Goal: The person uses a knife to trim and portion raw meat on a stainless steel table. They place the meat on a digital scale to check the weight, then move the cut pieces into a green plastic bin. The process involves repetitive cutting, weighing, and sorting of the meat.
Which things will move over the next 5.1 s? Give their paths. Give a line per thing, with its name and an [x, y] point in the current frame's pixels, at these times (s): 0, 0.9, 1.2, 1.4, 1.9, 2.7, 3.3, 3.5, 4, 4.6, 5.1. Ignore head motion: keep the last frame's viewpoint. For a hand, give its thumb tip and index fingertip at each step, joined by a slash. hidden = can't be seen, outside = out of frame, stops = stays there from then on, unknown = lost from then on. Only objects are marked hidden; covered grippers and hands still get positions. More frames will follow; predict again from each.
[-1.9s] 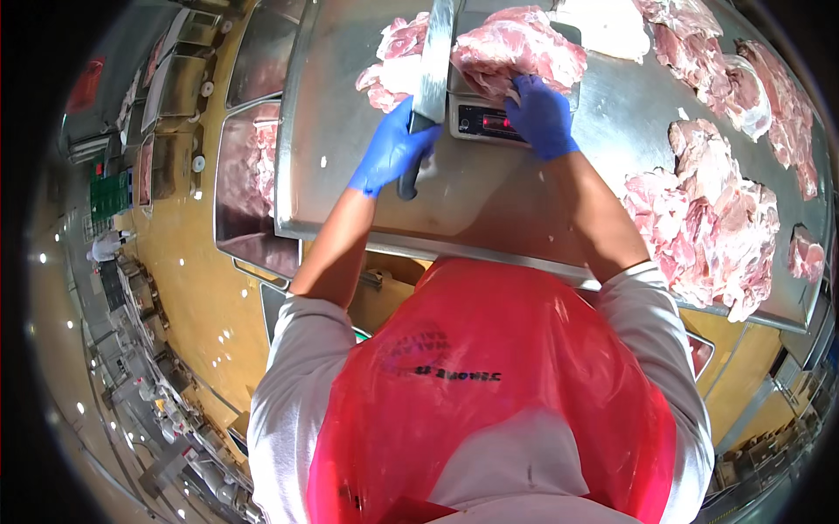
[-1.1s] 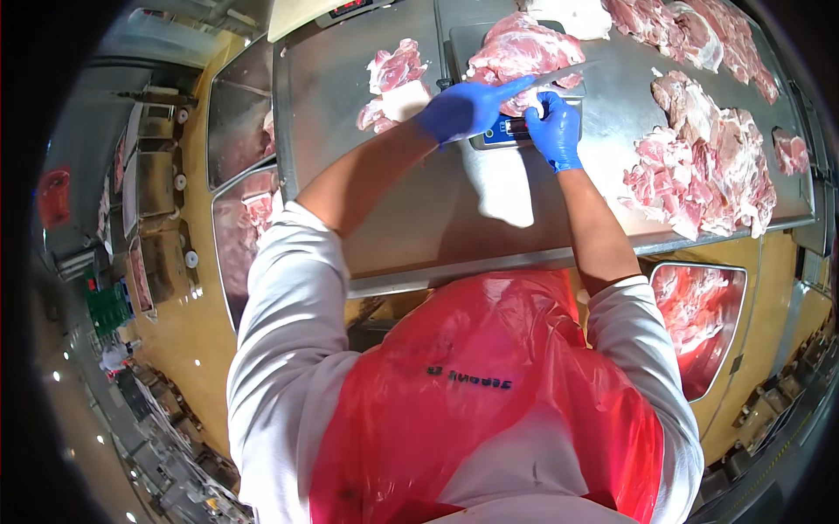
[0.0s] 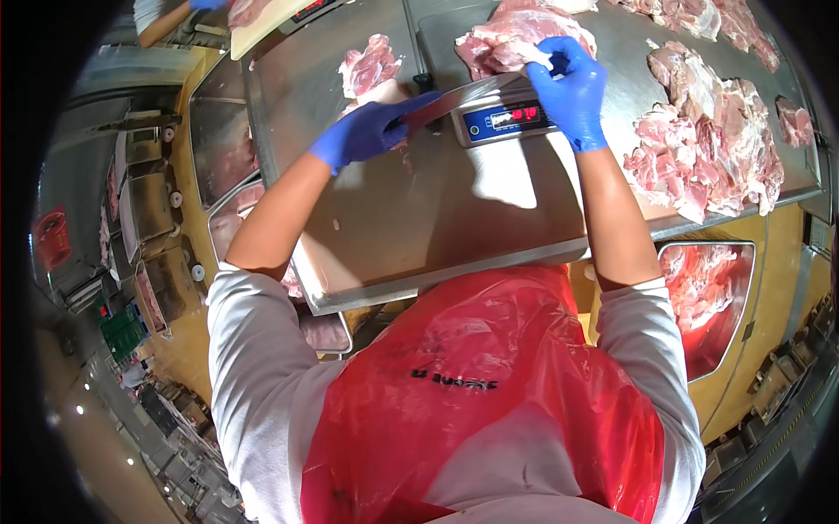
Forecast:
large knife with black handle: [439, 106] [434, 51] [415, 61] [470, 81] [532, 135] [402, 145] [406, 50] [434, 31] [504, 89] [518, 110] [523, 99]
large cut of raw meat: [522, 39] [483, 40] [473, 48] [490, 39] [476, 52] [478, 52] [481, 44] [495, 50] [500, 42] stops
left hand: [403, 128]/[434, 92] [457, 75]/[448, 55] [440, 81]/[425, 65] [479, 77]/[470, 66] [538, 153]/[515, 105] [438, 169]/[424, 152] [431, 73]/[416, 48] [454, 52]/[442, 34] [510, 102]/[490, 67] [514, 158]/[512, 102] [525, 117]/[523, 65]
right hand: [530, 60]/[538, 49] [515, 44]/[491, 8] [520, 32]/[512, 30] [515, 22]/[512, 16] [483, 23]/[496, 17] [721, 52]/[711, 38] [504, 15]/[467, 2] [520, 39]/[508, 26] [539, 55]/[539, 43] [535, 53]/[537, 41] [535, 30]/[544, 25]

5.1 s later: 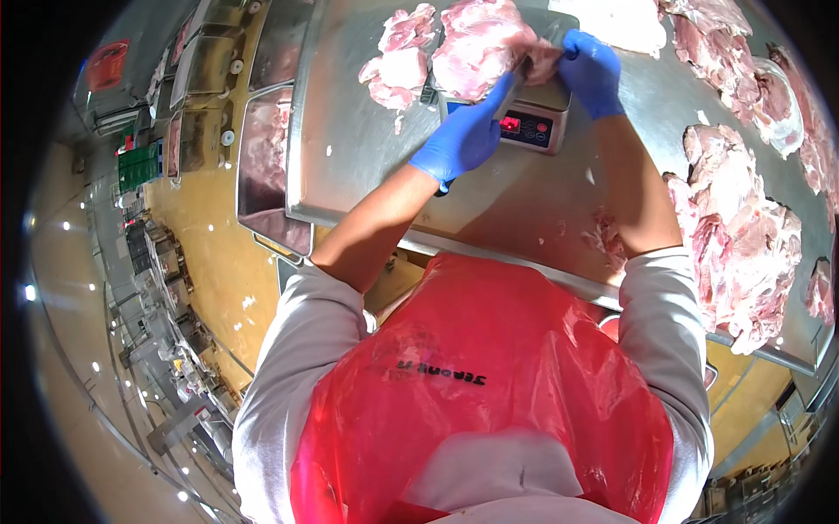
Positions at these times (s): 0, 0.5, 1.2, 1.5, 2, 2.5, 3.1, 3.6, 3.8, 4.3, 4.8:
large knife with black handle: [498, 107] [507, 96] [344, 106] [396, 92] [438, 49] [465, 53] [505, 90] [486, 76] [489, 62] [430, 30] [433, 24]
large cut of raw meat: [488, 47] [475, 53] [475, 53] [475, 53] [494, 52] [507, 50] [507, 50] [507, 50] [507, 60] [498, 60] [481, 41]
left hand: [496, 125]/[511, 75] [498, 117]/[509, 70] [369, 131]/[362, 103] [418, 126]/[414, 95] [466, 72]/[455, 53] [468, 80]/[466, 63] [502, 115]/[492, 55] [489, 105]/[468, 52] [489, 96]/[471, 45] [446, 46]/[410, 21] [444, 42]/[410, 10]
right hand: [558, 47]/[569, 45] [543, 69]/[542, 54] [707, 209]/[712, 194] [656, 57]/[648, 38] [539, 45]/[517, 26] [568, 70]/[570, 49] [549, 50]/[560, 51] [536, 46]/[547, 46] [551, 62]/[543, 48] [519, 88]/[518, 46] [541, 39]/[563, 29]

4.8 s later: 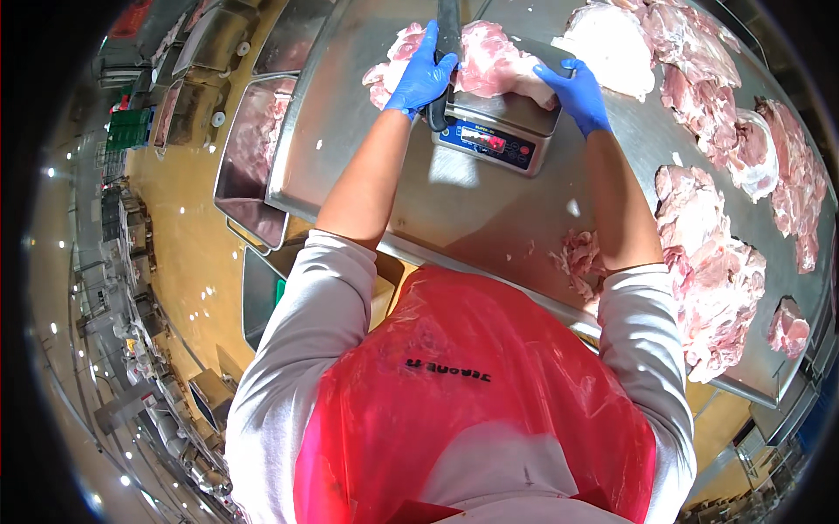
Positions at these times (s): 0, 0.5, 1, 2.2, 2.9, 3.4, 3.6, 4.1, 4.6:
large knife with black handle: [447, 39] [526, 91] [495, 143] [505, 136] [476, 102] [500, 131] [481, 104] [490, 35] [519, 129]
large cut of raw meat: [490, 60] [493, 62] [501, 62] [507, 69] [507, 69] [506, 67] [515, 74] [484, 80] [480, 73]
left hand: [453, 58]/[430, 22] [507, 122]/[526, 76] [475, 171]/[495, 122] [488, 161]/[501, 111] [468, 120]/[469, 61] [488, 150]/[493, 94] [480, 130]/[469, 77] [483, 60]/[484, 44] [510, 165]/[514, 111]
right hand: [541, 71]/[563, 64] [536, 107]/[551, 92] [541, 103]/[551, 92] [569, 96]/[574, 81] [562, 106]/[568, 86] [543, 110]/[550, 91] [539, 110]/[554, 82] [525, 92]/[531, 60] [549, 111]/[555, 102]

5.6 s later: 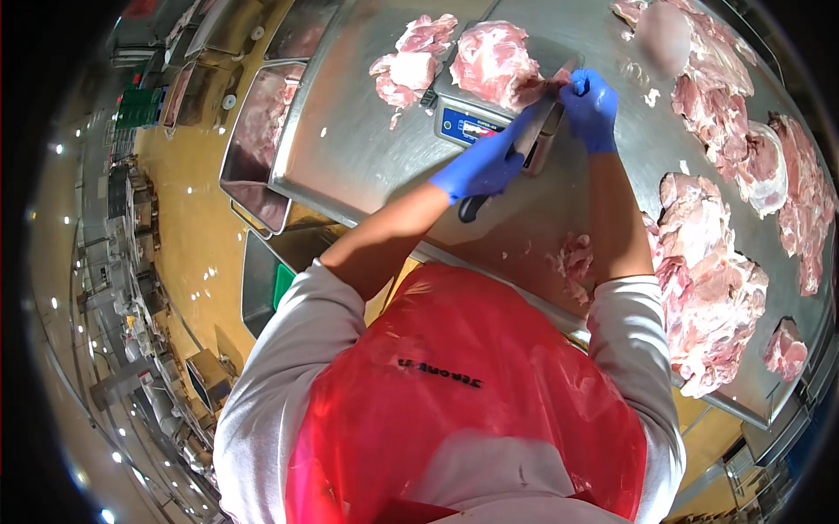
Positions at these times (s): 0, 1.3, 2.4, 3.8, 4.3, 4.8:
large knife with black handle: [527, 136] [530, 214] [409, 160] [392, 99] [370, 126] [380, 121]
large cut of raw meat: [497, 63] [515, 76] [515, 76] [511, 65] [533, 65] [512, 65]
small pink meat chunk: hidden [573, 121] [585, 173] hidden hidden hidden
left hand: [519, 160]/[525, 110] [513, 239]/[532, 191] [393, 186]/[398, 158] [378, 102]/[398, 72] [355, 139]/[373, 105] [368, 125]/[393, 100]
right hand: [562, 87]/[569, 82] [686, 90]/[695, 68] [590, 149]/[596, 139] [530, 74]/[538, 61] [499, 61]/[499, 33] [484, 57]/[481, 41]

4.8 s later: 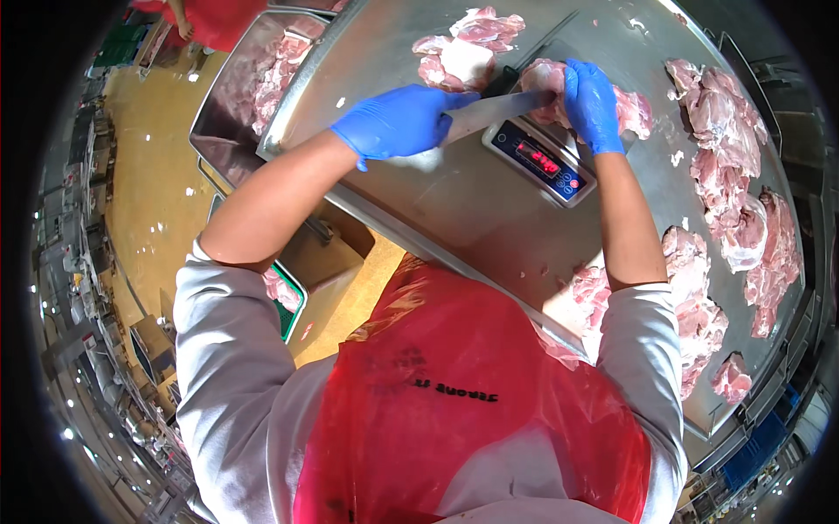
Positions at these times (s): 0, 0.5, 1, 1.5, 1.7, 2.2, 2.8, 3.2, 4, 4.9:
large knife with black handle: [461, 121] [483, 151] [460, 183] [365, 136] [368, 126] [378, 123] stops
large cut of raw meat: [585, 100] [580, 98] [575, 100] [585, 118] stops
small scrap of meat: hidden hidden hidden [627, 240] [625, 240] [590, 220] [534, 256] [508, 250] [494, 263] hidden
left hand: [446, 120]/[475, 99] [471, 143]/[492, 140] [444, 185]/[461, 171] [361, 142]/[357, 143] [362, 135]/[350, 132] [531, 220]/[548, 193] [527, 260]/[522, 255] [501, 262]/[501, 258] [484, 261]/[485, 257] [481, 256]/[476, 250]
right hand: [564, 82]/[565, 65] [570, 69]/[568, 58] [569, 71]/[572, 56] [625, 243]/[634, 233] [621, 242]/[632, 230] [592, 220]/[589, 222] [534, 256]/[529, 262] [505, 258]/[504, 250] [493, 268]/[494, 265] [493, 260]/[494, 260]

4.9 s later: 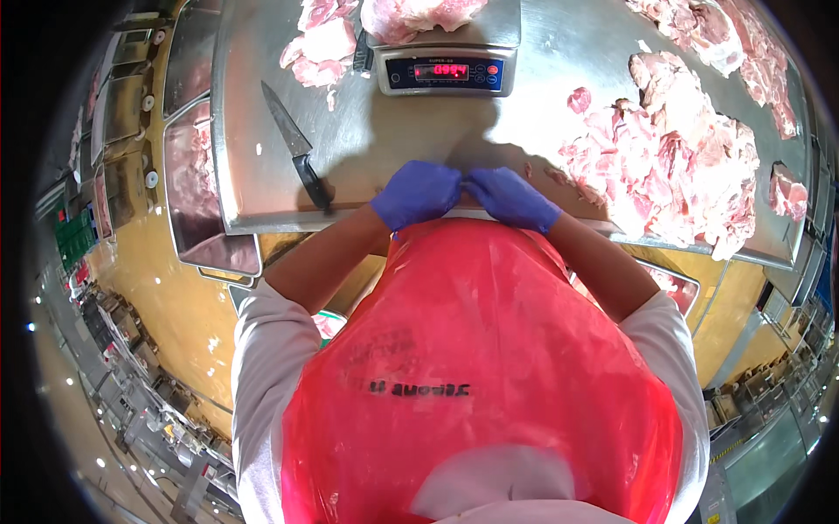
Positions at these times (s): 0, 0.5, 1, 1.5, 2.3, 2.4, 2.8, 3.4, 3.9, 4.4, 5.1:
large cut of raw meat: [422, 14] [422, 14] [422, 14] [410, 1] outside outside outside outside outside outside [407, 2]
left hand: [455, 196]/[448, 193] [452, 196]/[448, 192] [387, 142]/[398, 121] [372, 43]/[380, 32] [402, 21]/[401, 17] [399, 19]/[399, 19] [396, 15]/[401, 11] [389, 20]/[397, 16] outside [413, 4]/outside outside
right hand: [463, 193]/[468, 192] [459, 196]/[466, 203] [533, 186]/[532, 160] [430, 31]/[422, 2] [413, 5]/outside [411, 4]/outside [398, 2]/outside [399, 4]/outside [400, 3]/outside [397, 2]/outside [407, 4]/outside

